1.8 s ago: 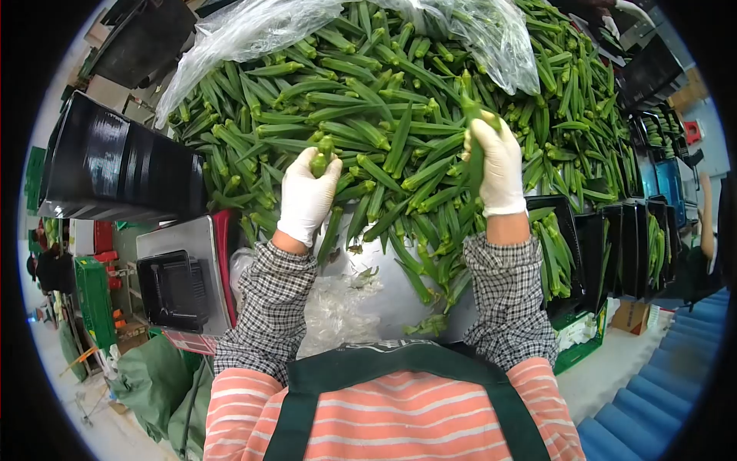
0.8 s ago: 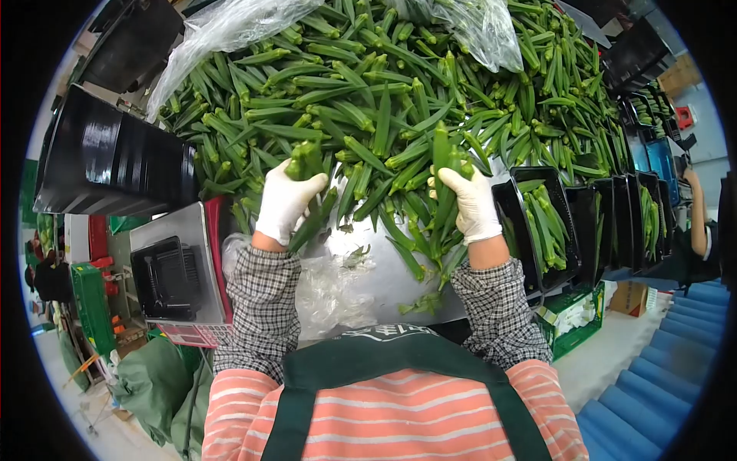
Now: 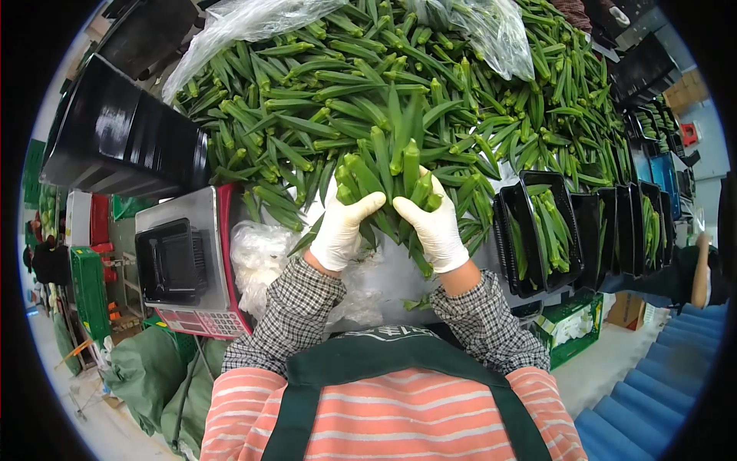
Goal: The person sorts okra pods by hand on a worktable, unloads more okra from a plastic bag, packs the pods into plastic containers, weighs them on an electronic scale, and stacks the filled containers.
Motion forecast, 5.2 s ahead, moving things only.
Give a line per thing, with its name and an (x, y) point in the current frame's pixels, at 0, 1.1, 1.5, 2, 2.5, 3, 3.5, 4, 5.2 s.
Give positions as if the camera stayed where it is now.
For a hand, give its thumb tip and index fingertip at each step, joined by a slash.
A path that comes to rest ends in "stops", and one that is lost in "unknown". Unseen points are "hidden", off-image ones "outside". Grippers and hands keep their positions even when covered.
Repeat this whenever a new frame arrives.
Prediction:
bunch of green okra pods: (360, 182) (164, 275) stops
handful of green okra pods: (412, 175) (156, 240) (147, 231) (171, 246) (174, 224) (135, 234) (125, 252) (171, 214) (205, 207)
left hand: (380, 193)/(376, 164) (140, 281)/(144, 268) (107, 300)/(103, 289) (137, 277)/(135, 270) (127, 278)/(127, 269) (111, 271)/(107, 262) (112, 296)/(110, 287) (126, 270)/(123, 261) (125, 275)/(123, 264)
right hand: (396, 200)/(410, 165) (151, 254)/(158, 240) (143, 246)/(155, 237) (177, 249)/(176, 237) (175, 241)/(181, 230) (135, 252)/(143, 236) (125, 273)/(133, 257) (170, 229)/(174, 215) (200, 225)/(207, 214)

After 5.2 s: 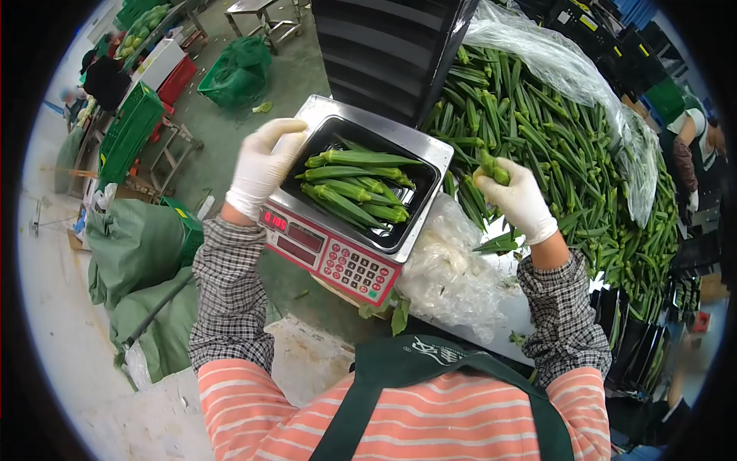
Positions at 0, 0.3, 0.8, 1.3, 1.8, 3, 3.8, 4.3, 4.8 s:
black plastic tray: (359, 182) (359, 182) (359, 182) (372, 183) (615, 272) (624, 325) (624, 325) (624, 340) (637, 351)
bunch of green okra pods: (355, 187) (355, 187) (355, 187) (368, 183) (614, 271) (625, 324) (625, 324) (624, 338) (637, 350)
handful of green okra pods: (493, 171) (492, 188) (467, 196) (452, 190) (620, 333) (578, 290) hidden hidden hidden
stack of okra-filled black trays: hidden hidden hidden hidden (595, 332) (595, 332) (595, 332) (593, 353) (614, 359)
stack of okra-filled black trays: hidden hidden hidden hidden (627, 351) (627, 351) (627, 351) (632, 357) (645, 361)
left hand: (305, 139)/(307, 128) (341, 147)/(351, 136) (265, 51)/(269, 39) outside unknown
right hand: (479, 180)/(478, 174) (478, 195)/(480, 190) (448, 204)/(449, 202) (432, 202)/(428, 195) (619, 323)/(619, 314) (572, 287)/(566, 286) (659, 347)/(667, 356) (638, 365)/(657, 362) (649, 369)/(662, 367)

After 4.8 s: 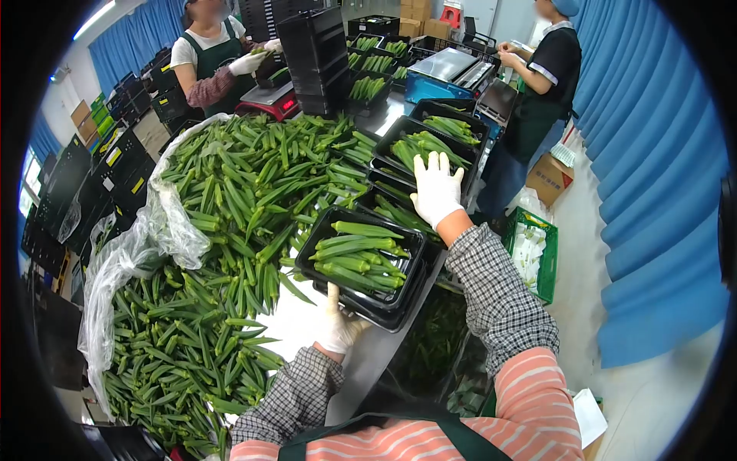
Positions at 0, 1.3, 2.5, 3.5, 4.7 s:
black plastic tray: (360, 256) (376, 208) stops
bunch of green okra pods: (359, 256) (377, 198) stops
bunch of green okra pods: hidden hidden (189, 420) (202, 396) (198, 404)
handful of green okra pods: hidden hidden (238, 373) (224, 380) (183, 365)
stack of okra-filled black trays: (368, 300) (366, 257) stops
left hand: (330, 283)/(350, 280) (340, 335)/(347, 329) (198, 421)/(194, 416) (208, 387)/(214, 390) (197, 396)/(193, 396)
right hand: (417, 194)/(422, 157) (315, 273)/(306, 261) (239, 378)/(233, 368) (229, 377)/(219, 376) (187, 375)/(180, 364)

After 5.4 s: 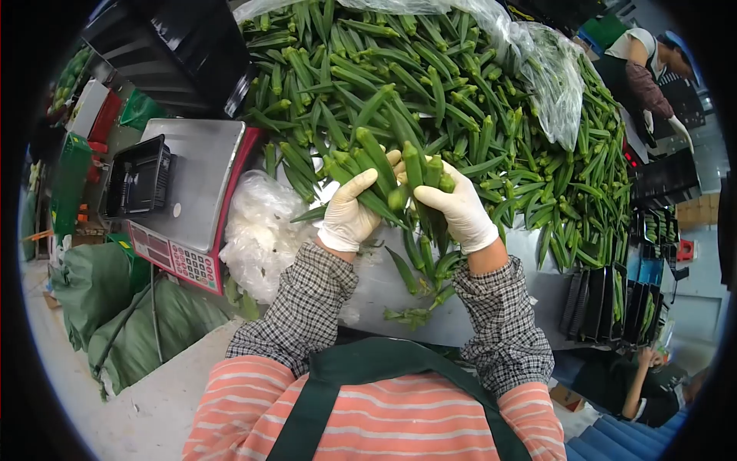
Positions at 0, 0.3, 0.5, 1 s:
bunch of green okra pods: (366, 175) (289, 180) (187, 199) (97, 195)
handful of green okra pods: (426, 179) (364, 165) (202, 165) (104, 165)
left hand: (376, 170)/(391, 149) (308, 174)/(332, 145) (188, 194)/(207, 159) (100, 189)/(104, 175)
right hand: (418, 190)/(412, 163) (349, 179)/(346, 137) (197, 196)/(189, 144) (97, 183)/(101, 165)

